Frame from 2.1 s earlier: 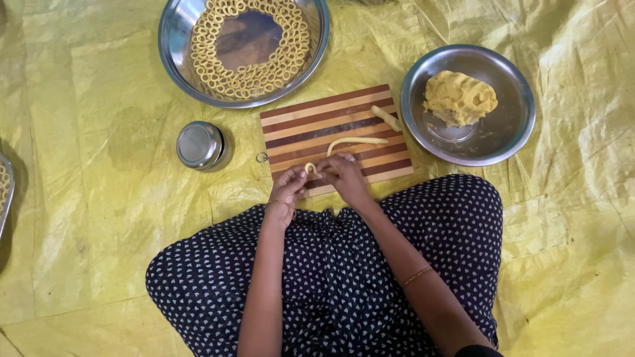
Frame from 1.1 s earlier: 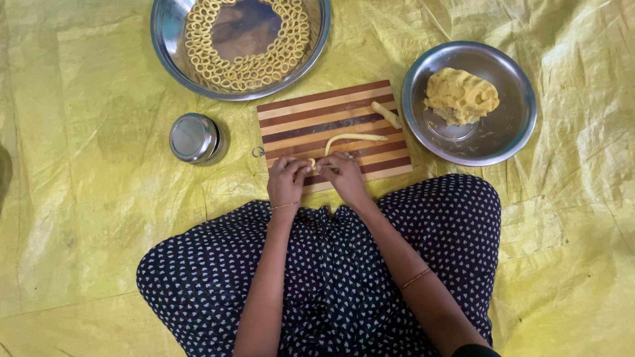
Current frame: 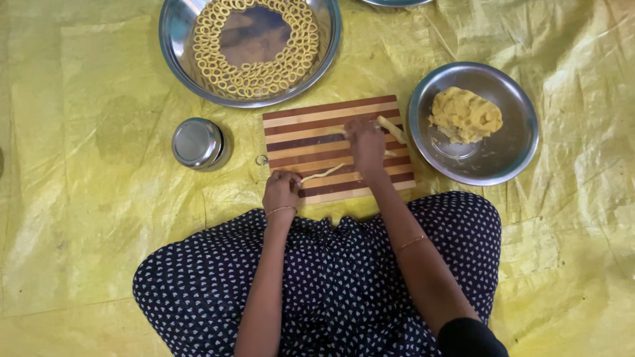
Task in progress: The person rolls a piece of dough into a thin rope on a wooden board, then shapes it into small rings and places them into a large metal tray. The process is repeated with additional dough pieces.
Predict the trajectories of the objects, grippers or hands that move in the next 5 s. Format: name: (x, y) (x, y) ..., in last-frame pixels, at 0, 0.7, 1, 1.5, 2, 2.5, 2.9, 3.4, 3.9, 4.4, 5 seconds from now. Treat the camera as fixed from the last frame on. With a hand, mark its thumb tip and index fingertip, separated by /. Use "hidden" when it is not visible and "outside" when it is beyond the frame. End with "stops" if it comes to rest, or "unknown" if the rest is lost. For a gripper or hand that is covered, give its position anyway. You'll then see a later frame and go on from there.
thin dough rope: (321, 175) (324, 174) (325, 175) (325, 176) (324, 176) (325, 177) (323, 175) (310, 170) (337, 171) (338, 156) (338, 164)
thick curved dough rope: (347, 133) (347, 133) (366, 134) (373, 144) stops
left hand: (295, 184)/(298, 182) (298, 180)/(299, 178) (298, 180)/(299, 180) (299, 181)/(300, 179) (297, 180)/(300, 179) (298, 185)/(301, 182) (297, 180)/(298, 178) (267, 147)/(261, 146) (267, 146)/(264, 141) (276, 184)/(268, 146) (282, 187)/(270, 146)
right hand: (351, 130)/(347, 127) (354, 145)/(351, 132) (379, 132)/(374, 130) (381, 133)/(377, 130) (340, 179)/(339, 175) (348, 173)/(346, 170) (324, 159)/(328, 143) (310, 146)/(319, 132) (361, 166)/(353, 155) (293, 118)/(313, 96) (292, 128)/(311, 106)

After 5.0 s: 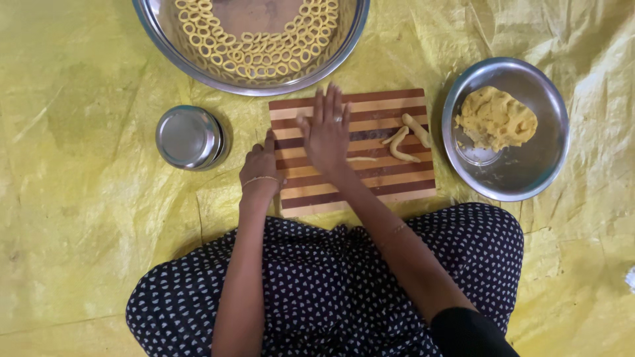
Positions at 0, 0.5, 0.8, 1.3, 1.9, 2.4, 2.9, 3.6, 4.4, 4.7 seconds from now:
thin dough rope: (352, 160) (362, 176) (354, 157) (331, 186) (332, 176) (337, 165) (358, 182) (350, 188) (347, 176) (343, 173)
right hand: (301, 114)/(322, 86) (308, 158)/(325, 127) (309, 111)/(330, 83) (329, 159)/(343, 129) (327, 140)/(341, 108) (317, 106)/(335, 76) (301, 166)/(315, 133) (289, 174)/(300, 140) (289, 149)/(302, 116) (282, 152)/(293, 118)

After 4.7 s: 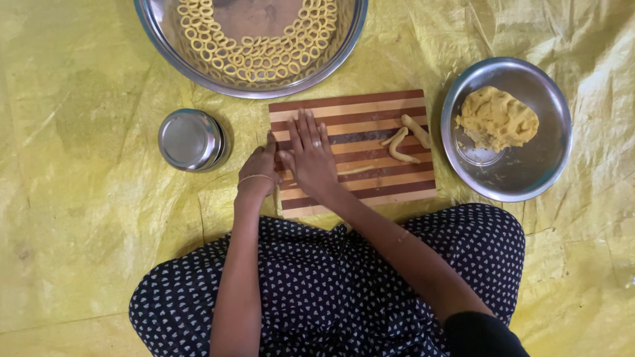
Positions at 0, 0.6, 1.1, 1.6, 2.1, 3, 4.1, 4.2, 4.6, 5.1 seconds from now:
thin dough rope: (341, 174) (326, 165) (336, 171) (361, 198) (453, 240) (372, 184) (397, 183) (396, 185) (396, 189) (427, 196)
left hand: (279, 181)/(270, 133) (279, 179)/(272, 132) (327, 165)/(334, 155) (349, 199)/(351, 188) (428, 166)/(425, 159) (344, 162)/(342, 159) (358, 178)/(351, 172) (356, 177)/(349, 173) (353, 165)/(351, 164) (343, 159)/(347, 159)
right hand: (281, 152)/(293, 119) (321, 138)/(321, 126) (343, 172)/(345, 167) (371, 193)/(366, 178) (438, 198)/(426, 179) (364, 180)/(360, 174) (362, 174)/(359, 173) (361, 175)/(359, 175) (362, 175)/(352, 169) (363, 160)/(361, 153)

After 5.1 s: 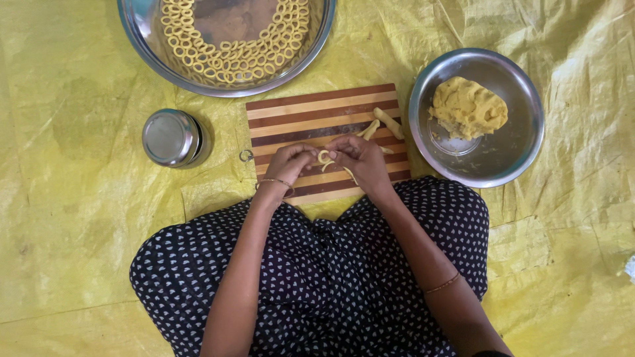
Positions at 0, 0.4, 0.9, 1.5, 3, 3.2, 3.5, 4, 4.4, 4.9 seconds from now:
small dough ring: (324, 157) (323, 157) (323, 156) (323, 152) (320, 149) (320, 151) (320, 150) (321, 152) (322, 154) (245, 51)
left hand: (314, 154)/(320, 155) (321, 155)/(321, 157) (322, 157)/(321, 156) (317, 155)/(318, 151) (316, 150)/(318, 149) (316, 149)/(318, 151) (318, 152)/(318, 151) (321, 158)/(319, 154) (311, 153)/(312, 149) (261, 116)/(265, 111)
right hand: (330, 154)/(329, 147) (328, 155)/(326, 149) (329, 154)/(326, 147) (329, 159)/(327, 140) (332, 153)/(330, 136) (333, 153)/(329, 136) (332, 153)/(329, 138) (325, 165)/(327, 148) (329, 161)/(330, 151) (247, 53)/(245, 45)

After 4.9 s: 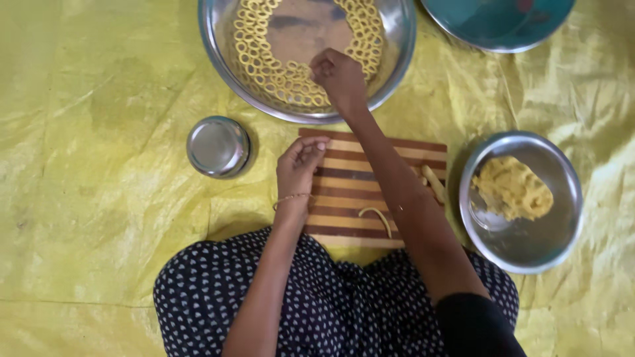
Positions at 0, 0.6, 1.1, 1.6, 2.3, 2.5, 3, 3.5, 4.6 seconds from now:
thin dough rope: (380, 214) (380, 214) (380, 214) (380, 214) (380, 214) (380, 214) (382, 204) (369, 204) (354, 193)
left hand: (325, 145)/(328, 140) (311, 135)/(314, 128) (311, 135)/(314, 128) (313, 135)/(316, 127) (307, 135)/(309, 127) (320, 147)/(323, 139) (366, 206)/(369, 187) (354, 203)/(354, 195) (337, 151)/(336, 144)
right hand: (312, 75)/(313, 67) (295, 56)/(286, 55) (299, 59)/(286, 54) (296, 59)/(291, 59) (355, 131)/(358, 120) (388, 208)/(392, 200) (391, 215)/(395, 208) (382, 204)/(380, 198) (355, 136)/(383, 113)

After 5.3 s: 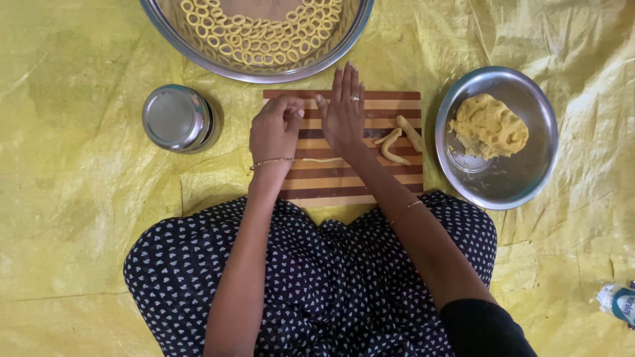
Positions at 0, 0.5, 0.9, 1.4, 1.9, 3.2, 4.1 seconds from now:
thin dough rope: (325, 160) (336, 163) (345, 165) (346, 161) (309, 179) (321, 158) (373, 167)
left hand: (299, 110)/(300, 104) (300, 109)/(301, 102) (298, 109)/(299, 100) (300, 109)/(300, 100) (300, 108)/(303, 101) (303, 109)/(305, 101) (349, 176)/(355, 172)
right hand: (317, 96)/(340, 69) (306, 147)/(320, 116) (292, 131)/(301, 96) (283, 132)/(289, 99) (302, 161)/(312, 128) (332, 153)/(335, 139) (386, 175)/(379, 167)

